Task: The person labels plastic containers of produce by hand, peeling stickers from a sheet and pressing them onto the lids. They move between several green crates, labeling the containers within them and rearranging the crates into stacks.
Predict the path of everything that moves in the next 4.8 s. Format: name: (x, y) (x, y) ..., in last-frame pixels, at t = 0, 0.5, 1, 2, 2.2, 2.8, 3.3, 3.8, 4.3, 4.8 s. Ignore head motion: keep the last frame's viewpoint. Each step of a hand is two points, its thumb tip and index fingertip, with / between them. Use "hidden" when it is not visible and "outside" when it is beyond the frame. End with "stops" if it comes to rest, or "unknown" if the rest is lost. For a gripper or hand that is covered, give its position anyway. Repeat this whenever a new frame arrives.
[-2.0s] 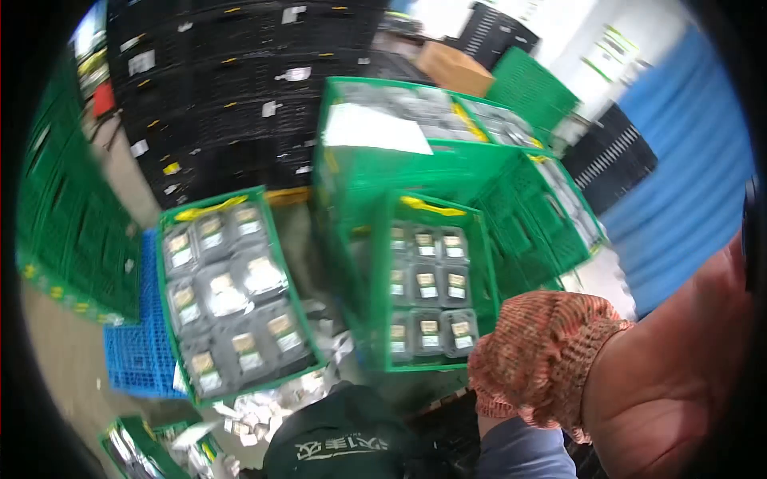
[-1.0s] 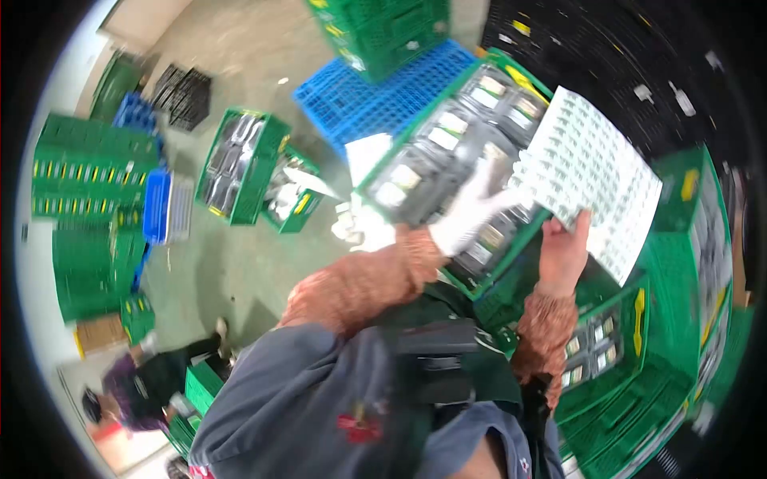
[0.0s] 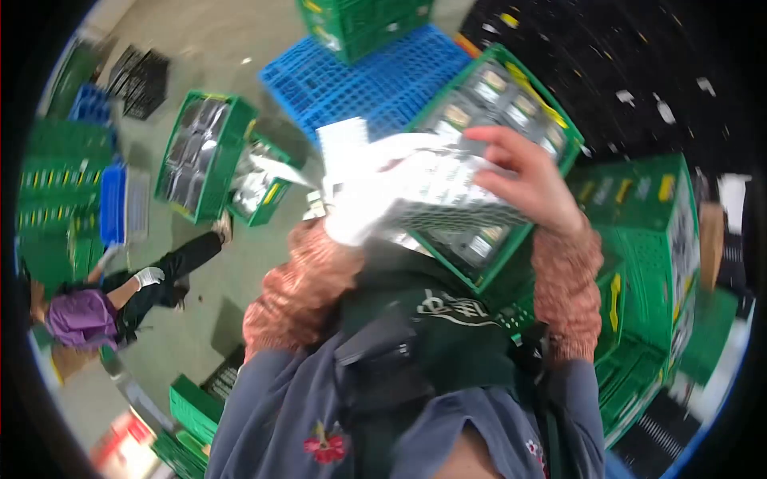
sheet of green and white stickers: (458, 189) (445, 220) (462, 232) (410, 224) (394, 212) (418, 219) (423, 225) (447, 185) (441, 212) (424, 224)
left hand: (427, 164)/(440, 139) (457, 183)/(457, 178) (455, 193)/(440, 197) (363, 201)/(364, 197) (350, 192)/(354, 188) (379, 181)/(382, 178) (383, 175)/(389, 180) (381, 151)/(377, 119) (369, 182)/(374, 166) (360, 149)/(361, 140)
right hand: (484, 179)/(472, 139) (481, 181)/(487, 174) (488, 179)/(493, 177) (469, 109)/(471, 113) (467, 112)/(476, 119) (509, 146)/(521, 150) (534, 168)/(544, 165) (514, 202)/(527, 166) (516, 211)/(518, 195) (524, 196)/(532, 202)

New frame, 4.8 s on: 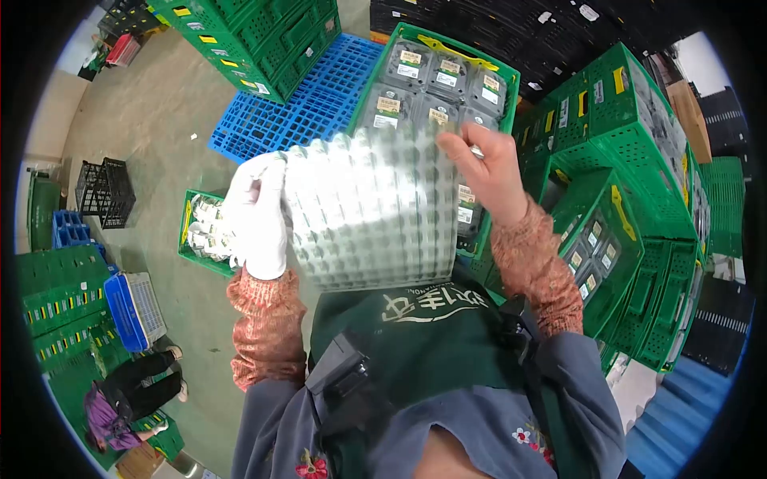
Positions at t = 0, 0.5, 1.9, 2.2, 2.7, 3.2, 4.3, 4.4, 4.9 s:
sheet of green and white stickers: (372, 210) (355, 215) (275, 218) (273, 215) (266, 200) (363, 143) (403, 134) (395, 137) (393, 148)
left hand: (275, 166)/(275, 158) (288, 170)/(288, 164) (204, 190)/(206, 186) (204, 195)/(207, 189) (201, 182)/(203, 178) (289, 107)/(289, 108) (360, 88)/(362, 91) (351, 95)/(354, 96) (347, 110)/(350, 111)
right hand: (444, 137)/(457, 140) (405, 156)/(403, 148) (429, 172)/(441, 164) (385, 165)/(391, 150) (392, 125)/(402, 111) (411, 43)/(411, 33) (443, 58)/(444, 59) (454, 53)/(456, 56) (498, 70)/(507, 70)

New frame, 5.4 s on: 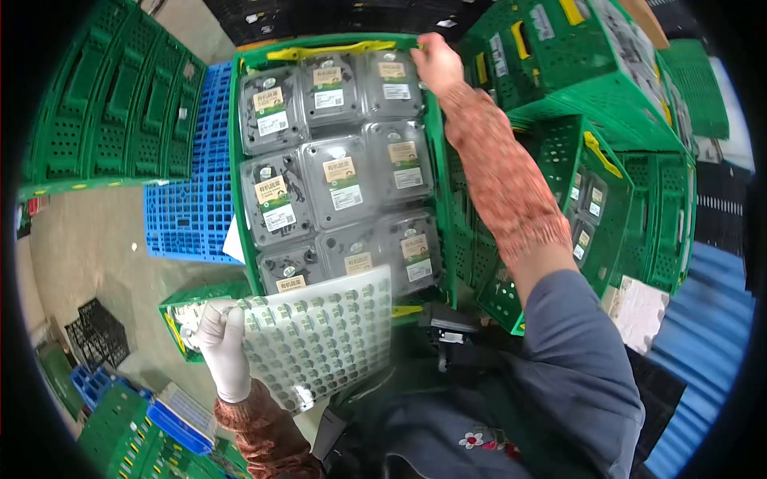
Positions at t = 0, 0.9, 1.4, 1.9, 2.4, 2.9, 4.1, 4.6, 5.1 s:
sheet of green and white stickers: (319, 338) (509, 349) (568, 312) (562, 319) (560, 323) (562, 323) (582, 302) (586, 276) (601, 283)
left hand: (238, 309)/(240, 310) (512, 318)/(512, 303) (574, 277)/(568, 279) (571, 285)/(565, 287) (569, 285)/(562, 291) (569, 285)/(563, 289) (584, 265)/(580, 272) (590, 231)/(583, 244) (596, 256)/(596, 246)
right hand: (420, 55)/(429, 45) (523, 257)/(528, 250) (590, 280)/(590, 266) (581, 289)/(581, 283) (574, 278)/(570, 277) (556, 269)/(559, 271) (592, 233)/(591, 234) (604, 264)/(602, 250) (614, 276)/(614, 267)

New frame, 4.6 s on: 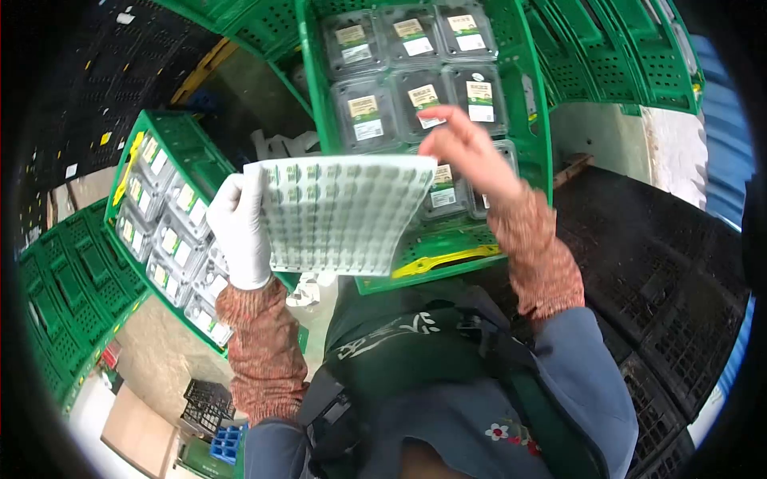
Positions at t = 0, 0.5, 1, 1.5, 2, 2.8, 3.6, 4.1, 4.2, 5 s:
sheet of green and white stickers: (342, 213) (346, 217) (327, 240) (340, 242) (326, 220) (299, 215) (311, 186) (310, 189) (306, 186) (326, 161)
left hand: (255, 172)/(264, 194) (257, 213)/(256, 195) (238, 212)/(238, 203) (268, 202)/(270, 199) (252, 193)/(258, 194) (234, 203)/(238, 206) (244, 179)/(247, 182) (240, 183)/(243, 185) (236, 180)/(239, 182) (264, 128)/(267, 130)
right hand: (433, 144)/(424, 118) (410, 177)/(403, 158) (392, 154)/(392, 129) (371, 178)/(373, 169) (417, 81)/(422, 83) (357, 43)/(367, 32) (378, 16)/(378, 4) (360, 12)/outside (394, 12)/outside (342, 108)/(343, 96)

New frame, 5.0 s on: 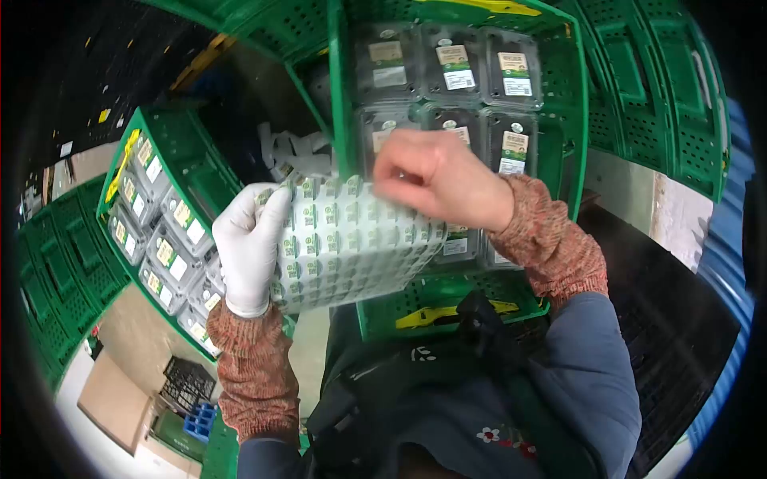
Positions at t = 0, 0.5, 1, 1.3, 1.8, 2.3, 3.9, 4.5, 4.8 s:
sheet of green and white stickers: (354, 242) hidden outside hidden hidden hidden hidden hidden hidden
green crate of produce containers: (171, 239) (171, 239) (171, 239) (171, 239) (171, 239) (171, 239) (174, 378) (171, 392) (167, 398)
right hand: (383, 192)/(385, 176) (511, 47)/(518, 51) (513, 60)/(530, 45) (506, 104)/(523, 82) (228, 303)/(224, 289) (121, 253)/(122, 248) (139, 326)/(144, 317) (128, 350)/(131, 341) (126, 353)/(128, 343)

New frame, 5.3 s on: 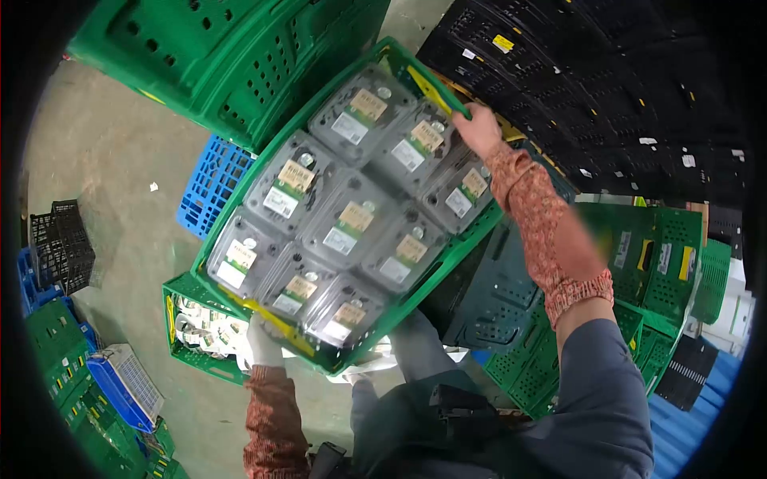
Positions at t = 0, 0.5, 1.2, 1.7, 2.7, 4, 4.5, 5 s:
green crate of produce containers: (350, 213) (343, 230) (349, 237) (331, 232) (353, 245) (339, 282) (347, 323) (347, 323)
left hand: (258, 312)/(261, 323) (261, 314)/(265, 325) (269, 311)/(270, 329) (276, 304)/(275, 321) (292, 316)/(291, 325) (294, 312)/(296, 320) (271, 471)/(276, 471) outside
right hand: (454, 113)/(460, 112) (458, 108)/(465, 104) (490, 190)/(508, 197) (458, 196)/(460, 195) (402, 305)/(436, 281) (400, 302)/(434, 282) outside outside

